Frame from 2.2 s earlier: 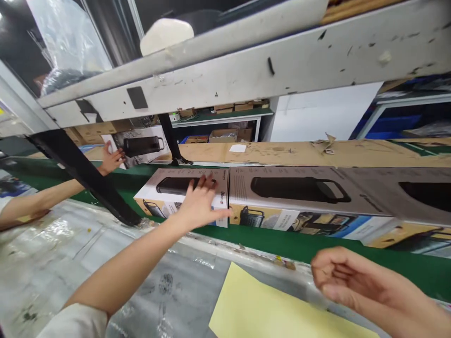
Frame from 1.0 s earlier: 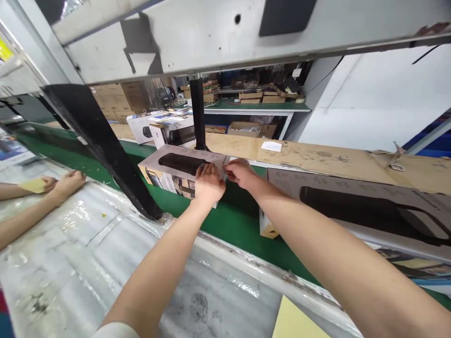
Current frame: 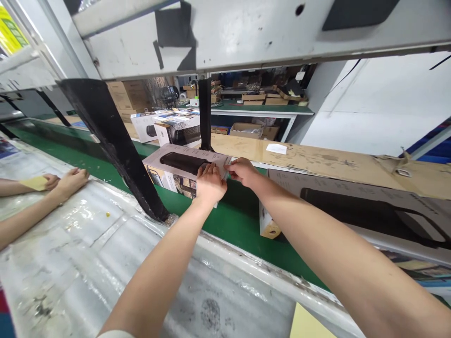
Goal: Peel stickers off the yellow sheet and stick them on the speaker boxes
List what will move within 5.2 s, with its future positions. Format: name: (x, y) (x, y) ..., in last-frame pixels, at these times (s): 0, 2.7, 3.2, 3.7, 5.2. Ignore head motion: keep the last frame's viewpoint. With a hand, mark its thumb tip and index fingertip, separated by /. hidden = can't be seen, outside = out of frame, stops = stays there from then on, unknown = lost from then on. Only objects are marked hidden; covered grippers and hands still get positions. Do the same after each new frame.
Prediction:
grey printed speaker box: (363, 225) (363, 225) (363, 225) (363, 225) (280, 197)
yellow sticker sheets: (310, 326) (310, 326) outside outside outside
left hand: (220, 180)/(219, 169) (188, 180)/(171, 155) outside outside (284, 217)/(286, 200)

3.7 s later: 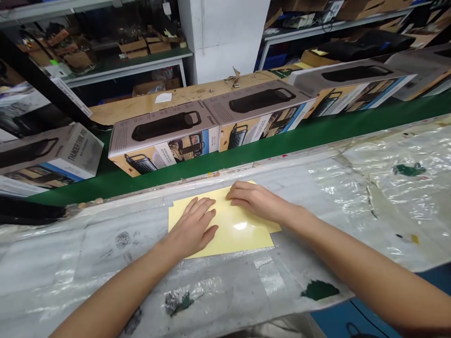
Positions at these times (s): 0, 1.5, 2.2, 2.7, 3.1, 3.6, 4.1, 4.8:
grey printed speaker box: (166, 136) (151, 139) (141, 141) (141, 143) (141, 143) (141, 143) (148, 146) (143, 148)
yellow sticker sheets: (222, 222) (217, 221) (217, 221) (217, 221) (218, 221) (230, 227) (184, 213) (184, 213)
left hand: (215, 225)/(218, 217) (155, 153)/(149, 140) (151, 154)/(145, 140) (182, 164)/(177, 146) (227, 225)/(228, 208) (232, 233)/(229, 211) (76, 135)/(79, 140) (82, 154)/(88, 147)
right hand: (233, 200)/(228, 204) (167, 147)/(162, 142) (150, 145)/(146, 135) (237, 200)/(234, 204) (240, 212)/(233, 217) unknown

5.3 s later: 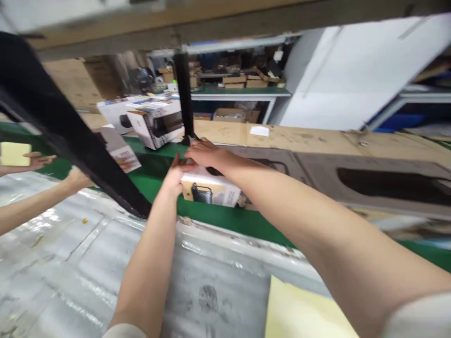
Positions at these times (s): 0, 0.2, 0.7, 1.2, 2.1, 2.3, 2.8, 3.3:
grey printed speaker box: (243, 178) (232, 172) (221, 171) (221, 171) (221, 171) (223, 171) (225, 181) (222, 180)
yellow sticker sheets: (303, 312) (303, 312) (314, 336) (296, 327) (291, 302) stops
left hand: (198, 161)/(189, 151) (201, 158)/(196, 158) outside outside (319, 194)/(313, 197) (228, 137)/(229, 143) (212, 144)/(212, 147) (209, 144)/(209, 147)
right hand: (192, 158)/(183, 160) (240, 172)/(222, 164) outside outside outside (395, 201)/(381, 205) (220, 144)/(223, 139) (216, 144)/(214, 138)

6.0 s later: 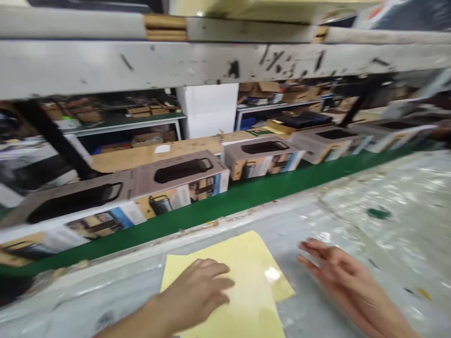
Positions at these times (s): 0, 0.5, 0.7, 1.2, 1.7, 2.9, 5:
grey printed speaker box: (70, 221) (70, 221) (70, 221) (70, 221) (55, 223) (64, 220) hidden
grey printed speaker box: (181, 183) (197, 175) (187, 176) stops
yellow sticker sheets: (229, 286) (210, 273) (210, 273) (210, 273) (210, 273) (210, 273) (209, 267)
left hand: (223, 284)/(230, 273) (188, 186)/(191, 176) (178, 169)/(188, 168) (157, 194)/(163, 191) (119, 177)/(111, 175) (109, 196)/(104, 187) (231, 301)/(254, 288)
right hand: (321, 253)/(326, 269) (252, 221)/(251, 219) (185, 190)/(192, 184) (154, 191)/(165, 182) (145, 178)/(153, 171) (105, 182)/(109, 185) (256, 312)/(258, 311)

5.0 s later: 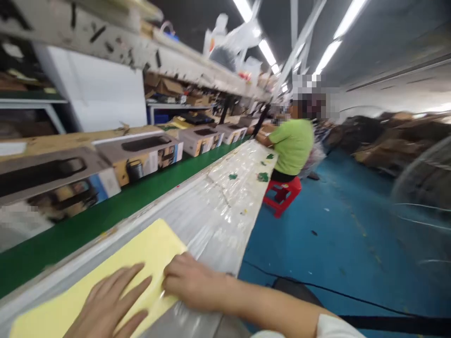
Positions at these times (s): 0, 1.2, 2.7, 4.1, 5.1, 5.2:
grey printed speaker box: (51, 195) (51, 195) (51, 195) (51, 195) outside outside
yellow sticker sheets: (113, 286) (116, 291) (112, 286) (138, 273) stops
left hand: (137, 304)/(155, 275) (133, 288)/(139, 264) (121, 288)/(135, 261) unknown
right hand: (165, 293)/(167, 291) (153, 267)/(151, 273) (168, 255)/(173, 248) (39, 281)/(54, 262) outside outside

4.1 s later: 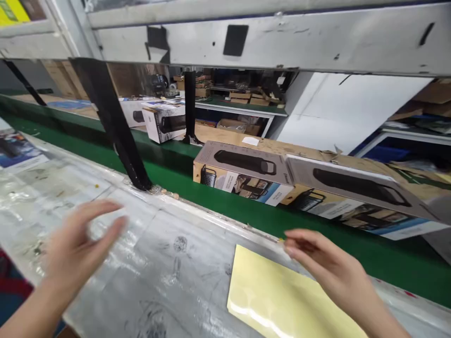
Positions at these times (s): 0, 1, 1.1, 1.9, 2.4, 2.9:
grey printed speaker box: (243, 174) (235, 167) (236, 167) (265, 169) (382, 219) (422, 243)
grey printed speaker box: (359, 197) (359, 197) (359, 197) (359, 197) outside outside
left hand: (127, 218)/(127, 203) (227, 175)/(230, 162) (226, 175)/(228, 159) unknown
right hand: (286, 245)/(284, 236) (235, 177)/(235, 158) (228, 168)/(233, 160) (285, 183)/(280, 175) (433, 261)/(434, 237) (289, 295)/(276, 287)

